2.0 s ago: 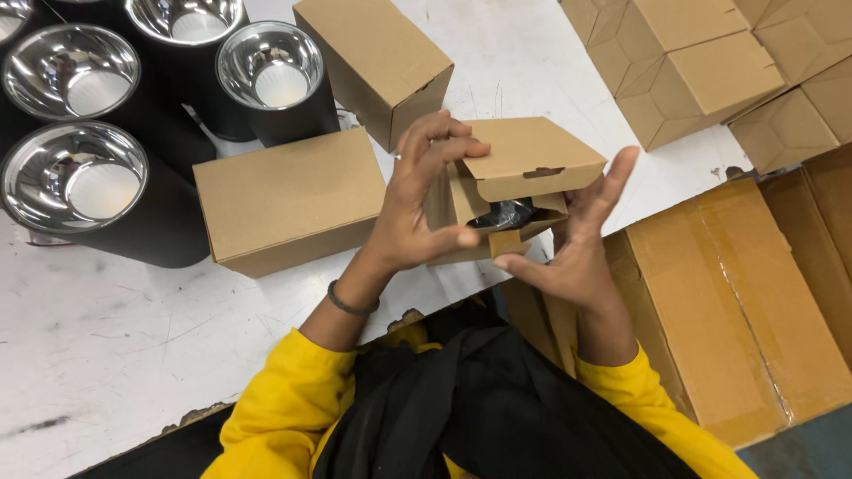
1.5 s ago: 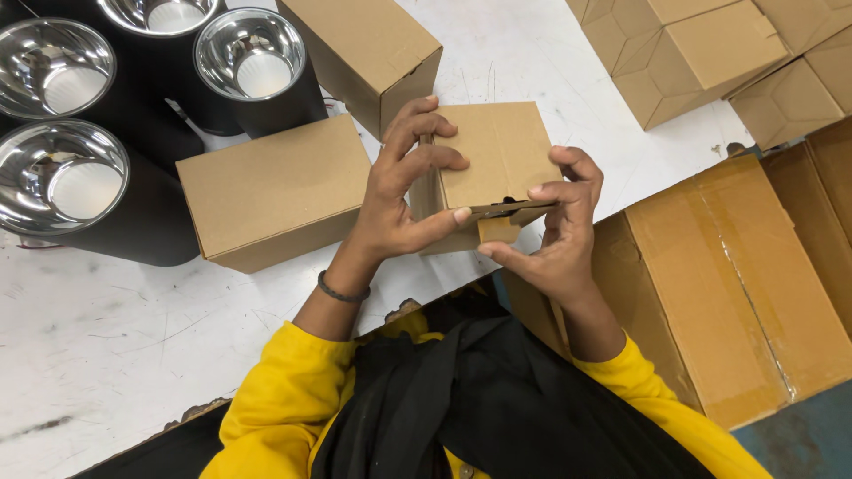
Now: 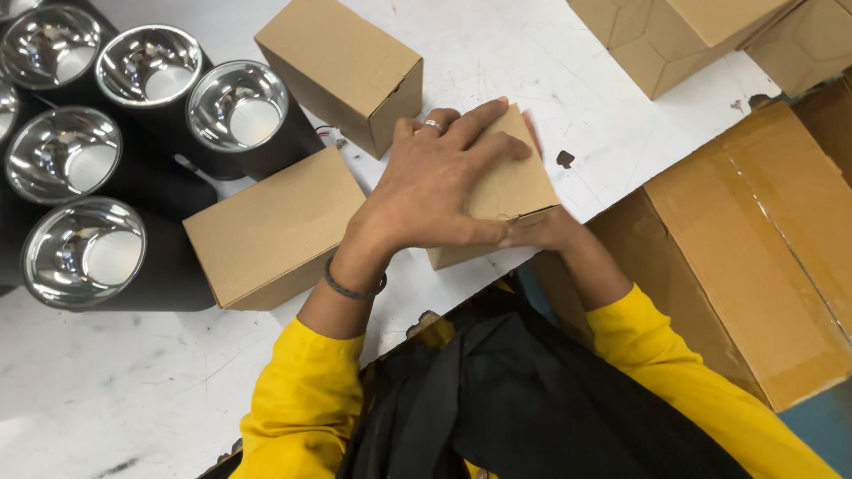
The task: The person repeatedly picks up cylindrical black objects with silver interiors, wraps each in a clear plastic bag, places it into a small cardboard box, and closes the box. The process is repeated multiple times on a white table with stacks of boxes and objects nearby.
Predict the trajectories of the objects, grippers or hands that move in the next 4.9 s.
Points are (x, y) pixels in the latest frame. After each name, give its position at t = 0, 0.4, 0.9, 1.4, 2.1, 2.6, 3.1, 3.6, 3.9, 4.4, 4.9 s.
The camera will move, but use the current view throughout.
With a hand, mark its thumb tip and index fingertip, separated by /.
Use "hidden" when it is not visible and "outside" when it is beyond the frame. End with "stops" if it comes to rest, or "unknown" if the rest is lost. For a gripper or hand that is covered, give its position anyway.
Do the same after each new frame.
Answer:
small brown cardboard box: (490, 186) (656, 156) (770, 68) (747, 61) (706, 103) stops
small brown cardboard box: (277, 229) (277, 229) (277, 229) (277, 229) (302, 254) (326, 270) (320, 238) (317, 259) (345, 263) (349, 286) (356, 309)
left hand: (499, 238)/(517, 154) (516, 239)/(506, 130) (481, 263)/(471, 207) (483, 305)/(483, 249) (289, 334)/(222, 314) (321, 392)/(255, 316) (368, 307)/(297, 252) (336, 317)/(280, 264) (366, 316)/(303, 215) (219, 136)/(193, 120) (366, 314)/(338, 269)
right hand: (494, 241)/(512, 117) (705, 175)/(676, 132) (797, 63)/outside (759, 79)/(832, 34) (322, 237)/(301, 182) (400, 248)/(378, 207) (362, 232)/(334, 187) (380, 304)/(369, 292) (385, 324)/(386, 324) (420, 339)/(410, 339) (371, 267)/(329, 206)

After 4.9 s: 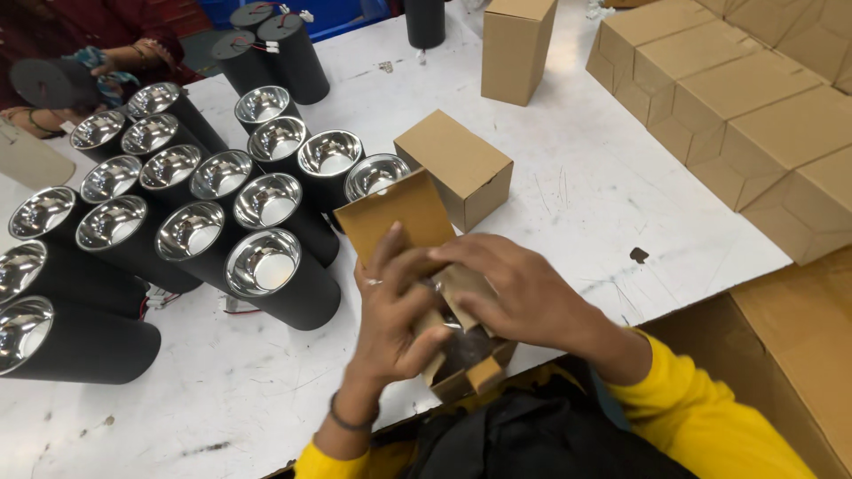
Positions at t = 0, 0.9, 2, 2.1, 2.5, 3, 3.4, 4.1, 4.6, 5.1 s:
small brown cardboard box: (446, 326) (483, 285) (538, 249) stops
black cylindrical lamp with silver interior: (378, 178) (378, 178) (382, 203) (385, 214) (400, 308) (400, 308) (400, 308) (408, 301) (405, 303) (428, 337)
clear plastic bag: (463, 339) (487, 293) (575, 365) (528, 407) (483, 407) (460, 401) (389, 310) (414, 302) (409, 298) (440, 347)
left hand: (453, 331)/(436, 299) (499, 358)/(414, 323) (412, 208)/(394, 202) (419, 220)/(401, 221) (368, 343)/(419, 350) (354, 330)/(370, 340) (391, 277)/(387, 275) (447, 336)/(404, 261) (421, 330)/(382, 283) (404, 326)/(404, 291)
right hand: (461, 301)/(441, 248) (554, 241)/(552, 223) (565, 296)/(544, 269) (513, 319)/(484, 296) (487, 313)/(455, 266) (486, 286)/(482, 276) (457, 271)/(449, 265) (446, 335)/(446, 255) (440, 322)/(444, 260) (459, 324)/(438, 272)

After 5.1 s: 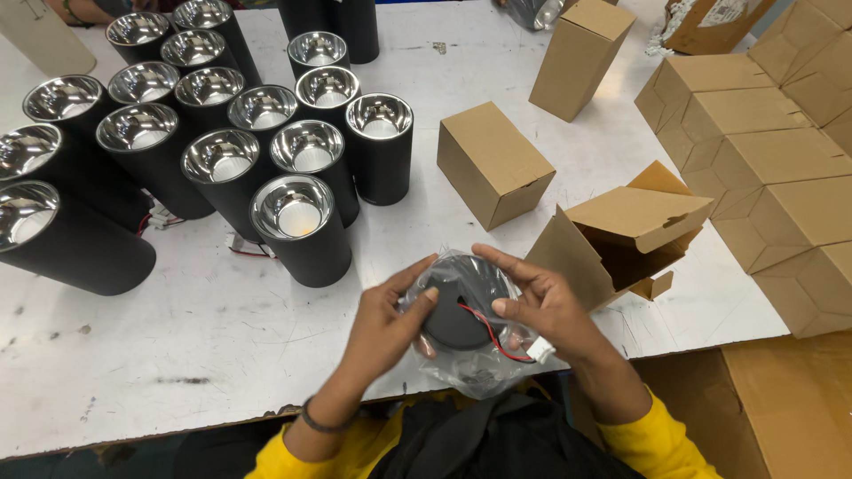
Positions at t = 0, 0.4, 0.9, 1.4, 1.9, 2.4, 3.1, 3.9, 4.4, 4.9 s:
small brown cardboard box: (612, 246) (612, 246) (612, 246) (612, 246) (612, 246) (688, 220) (518, 220) (452, 300) (468, 291) (478, 289)
black cylindrical lamp with silver interior: (463, 313) (466, 297) (466, 288) (455, 294) (470, 303) (456, 261) (599, 368) (506, 275) (473, 282) (485, 279)
clear plastic bag: (469, 326) (474, 308) (468, 285) (455, 298) (472, 303) (459, 260) (589, 360) (498, 277) (472, 282) (485, 279)
left hand: (435, 298)/(439, 263) (355, 256)/(364, 229) (458, 325)/(456, 238) (445, 289)/(444, 265) (448, 287)/(450, 277) (708, 336)/(694, 285) (476, 192)/(442, 122) (419, 260)/(399, 178) (420, 277)/(429, 203) (424, 288)/(430, 210)
right hand: (493, 308)/(478, 252) (590, 274)/(595, 248) (465, 335)/(507, 216) (440, 309)/(433, 248) (453, 315)/(414, 246) (457, 339)/(421, 289) (637, 447)/(597, 332) (550, 324)/(492, 233) (525, 313)/(493, 329) (542, 332)/(534, 350)

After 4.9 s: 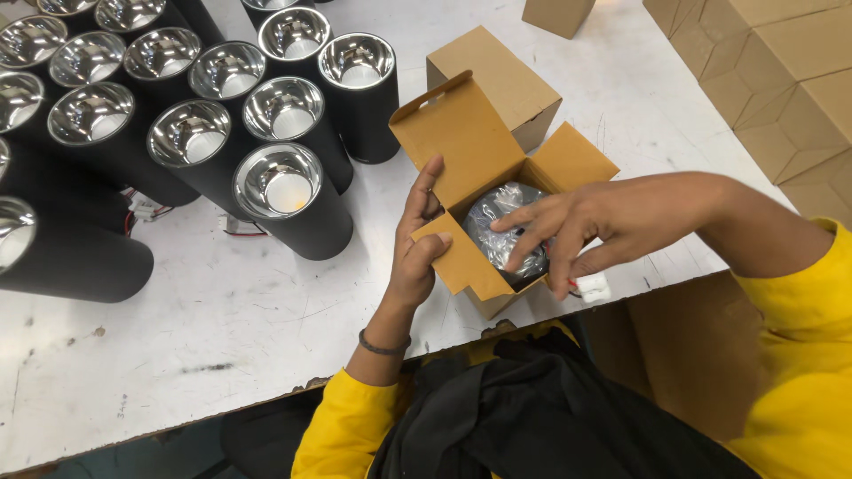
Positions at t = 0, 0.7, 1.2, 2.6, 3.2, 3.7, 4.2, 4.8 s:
small brown cardboard box: (497, 239) (509, 246) (508, 238) (463, 225) (453, 229) (468, 224) (462, 239) (473, 245)
black cylindrical lamp with silver interior: (506, 229) (515, 252) (500, 242) (472, 224) (466, 227) (475, 224) (472, 260) hidden
clear plastic bag: (506, 229) (518, 255) (500, 245) (472, 228) (466, 227) (475, 224) (472, 260) hidden
left hand: (441, 245)/(436, 161) (453, 254)/(438, 168) (462, 293)/(399, 203) (484, 289)/(416, 226) (493, 285)/(466, 240) (440, 239)/(452, 242) (438, 226)/(383, 147) (457, 297)/(440, 251)
right hand: (571, 278)/(564, 296) (496, 214)/(477, 207) (491, 243)/(461, 212) (516, 260)/(464, 154) (477, 239)/(425, 155) (513, 260)/(580, 153) (509, 276)/(490, 247) (502, 310)/(524, 209)

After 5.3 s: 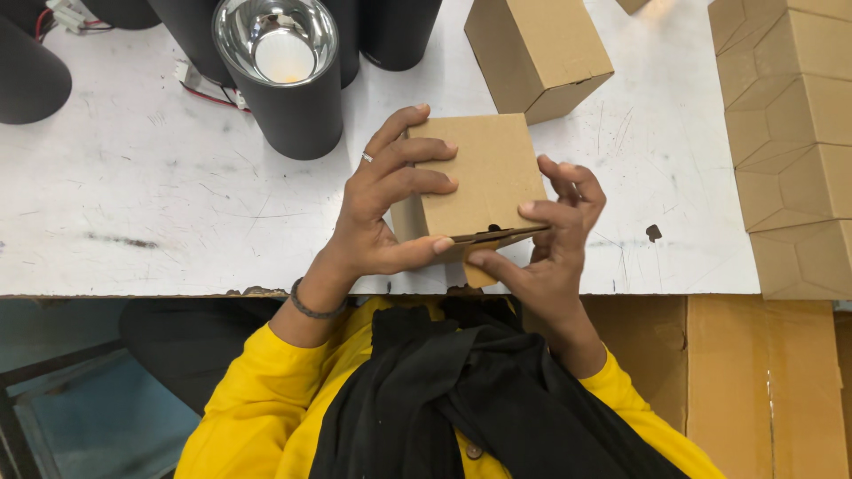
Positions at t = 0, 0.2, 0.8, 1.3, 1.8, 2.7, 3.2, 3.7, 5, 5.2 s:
small brown cardboard box: (473, 189) (473, 190) (474, 189) (479, 190) (490, 180) outside outside stops
small brown cardboard box: (538, 53) (538, 53) (538, 53) (538, 53) (538, 53) (538, 53) (538, 53) (532, 39) (415, 224) (427, 210)
left hand: (449, 239)/(448, 191) (450, 245)/(457, 209) (451, 219)/(457, 209) (458, 225)/(462, 213) (491, 234)/(476, 196) (557, 257)/(562, 215) (544, 242)/(546, 217) (543, 234)/(550, 208) (476, 273)/(444, 224) (479, 281)/(452, 236)
right hand: (468, 257)/(524, 208) (473, 253)/(518, 221) (482, 263)/(499, 251) (488, 270)/(502, 246) (458, 253)/(488, 152) outside outside outside (547, 167)/(479, 136) (499, 205)/(527, 125)

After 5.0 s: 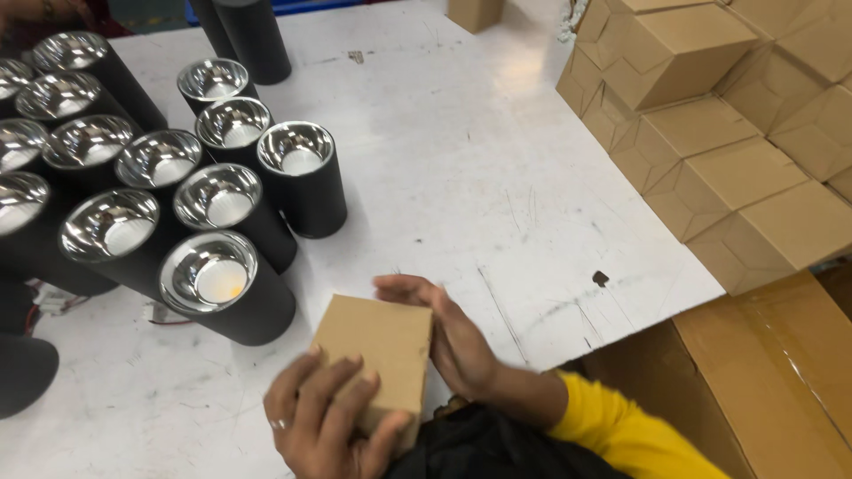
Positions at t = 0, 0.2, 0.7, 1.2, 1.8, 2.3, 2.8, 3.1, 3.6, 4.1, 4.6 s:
small brown cardboard box: (373, 366) (380, 348) (386, 342) (395, 347) (444, 363) (448, 362) (427, 362) (435, 357) (425, 356) (374, 367) (383, 354)
clear plastic bag: hidden hidden hidden hidden hidden hidden (424, 389) (424, 381) (424, 365) (378, 391) (377, 380)
left hand: (410, 409)/(369, 376) (421, 413)/(384, 381) (406, 394)/(376, 362) (416, 414)/(431, 314) (329, 232)/(342, 226) (472, 364)/(438, 355) (366, 413)/(342, 327) (441, 419)/(361, 379) (426, 430)/(361, 375) (389, 429)/(366, 385) (418, 426)/(369, 331)
right hand: (433, 296)/(385, 282) (407, 343)/(419, 259) (450, 365)/(441, 278) (427, 408)/(373, 320) (488, 411)/(469, 309) (481, 397)/(467, 300) (461, 415)/(431, 334) (463, 401)/(430, 344) (451, 362)/(434, 293) (393, 385)/(341, 312) (397, 301)/(376, 243)

